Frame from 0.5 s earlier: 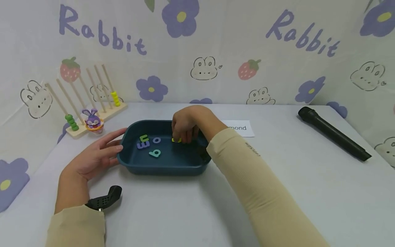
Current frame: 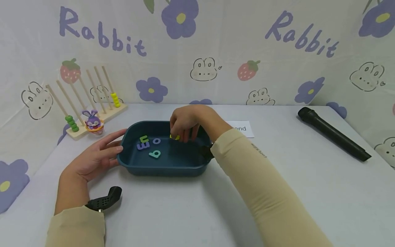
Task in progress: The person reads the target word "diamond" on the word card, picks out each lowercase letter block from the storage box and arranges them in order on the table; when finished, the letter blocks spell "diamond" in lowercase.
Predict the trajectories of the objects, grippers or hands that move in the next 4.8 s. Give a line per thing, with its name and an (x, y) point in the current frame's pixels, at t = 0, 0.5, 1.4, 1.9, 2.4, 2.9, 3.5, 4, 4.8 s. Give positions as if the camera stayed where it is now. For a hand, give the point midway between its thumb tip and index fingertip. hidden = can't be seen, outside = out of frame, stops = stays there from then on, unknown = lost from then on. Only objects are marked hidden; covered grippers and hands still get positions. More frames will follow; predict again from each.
yellow letter a block: (175, 137) (180, 134) (189, 130) (197, 133) (209, 134) (217, 133) (228, 136) (237, 142) (239, 149)
right hand: (178, 136) (184, 135) (192, 129) (198, 131) (210, 131) (218, 133) (228, 136) (237, 140) (239, 147)

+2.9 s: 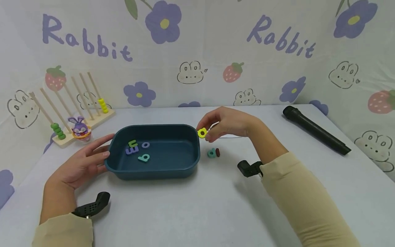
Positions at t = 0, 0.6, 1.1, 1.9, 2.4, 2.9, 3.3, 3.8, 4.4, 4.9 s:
yellow letter a block: (202, 133) (213, 136) (223, 141) (225, 148) (225, 151) stops
right hand: (205, 134) (215, 136) (224, 140) (227, 147) (227, 150) (227, 151) (226, 151) (226, 151) (223, 139) (214, 131)

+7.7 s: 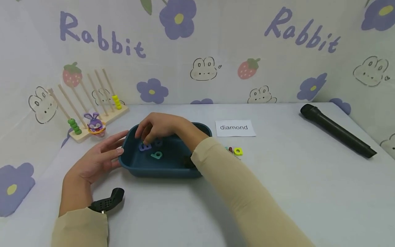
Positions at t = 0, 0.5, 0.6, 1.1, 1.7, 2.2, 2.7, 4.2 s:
purple letter m block: (145, 147) (145, 148) (147, 148) (152, 148) (152, 147) (152, 144) (153, 136) (178, 116)
right hand: (150, 140) (153, 145) (155, 145) (160, 147) (159, 145) (159, 144) (159, 135) (182, 119)

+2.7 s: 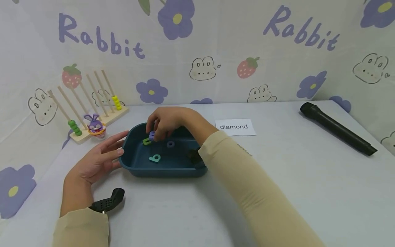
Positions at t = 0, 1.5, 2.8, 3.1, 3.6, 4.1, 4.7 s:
purple letter m block: (152, 136) (178, 116) (208, 125) (219, 126) (236, 133) (249, 136) (255, 140)
right hand: (159, 135) (181, 119) (208, 127) (216, 128) (233, 134) (244, 137) (249, 142)

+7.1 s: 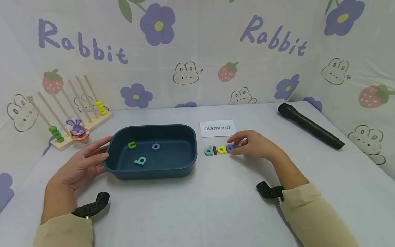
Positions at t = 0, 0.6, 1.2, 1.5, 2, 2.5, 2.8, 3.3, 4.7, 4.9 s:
right hand: (229, 145) (223, 129) (203, 120) (197, 117) (186, 118) (174, 121) (169, 124) (162, 133) (155, 144) (157, 145)

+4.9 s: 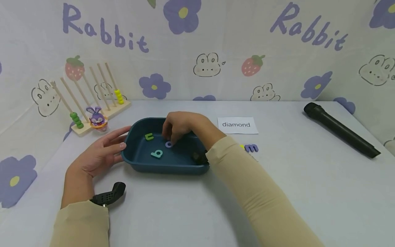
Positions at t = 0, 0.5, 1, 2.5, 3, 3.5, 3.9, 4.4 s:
purple letter o block: (169, 144) (169, 145) (170, 146) (170, 132) (179, 125) (189, 121) (202, 122) (220, 126)
right hand: (174, 139) (176, 144) (177, 145) (178, 132) (186, 125) (195, 122) (206, 123) (223, 127)

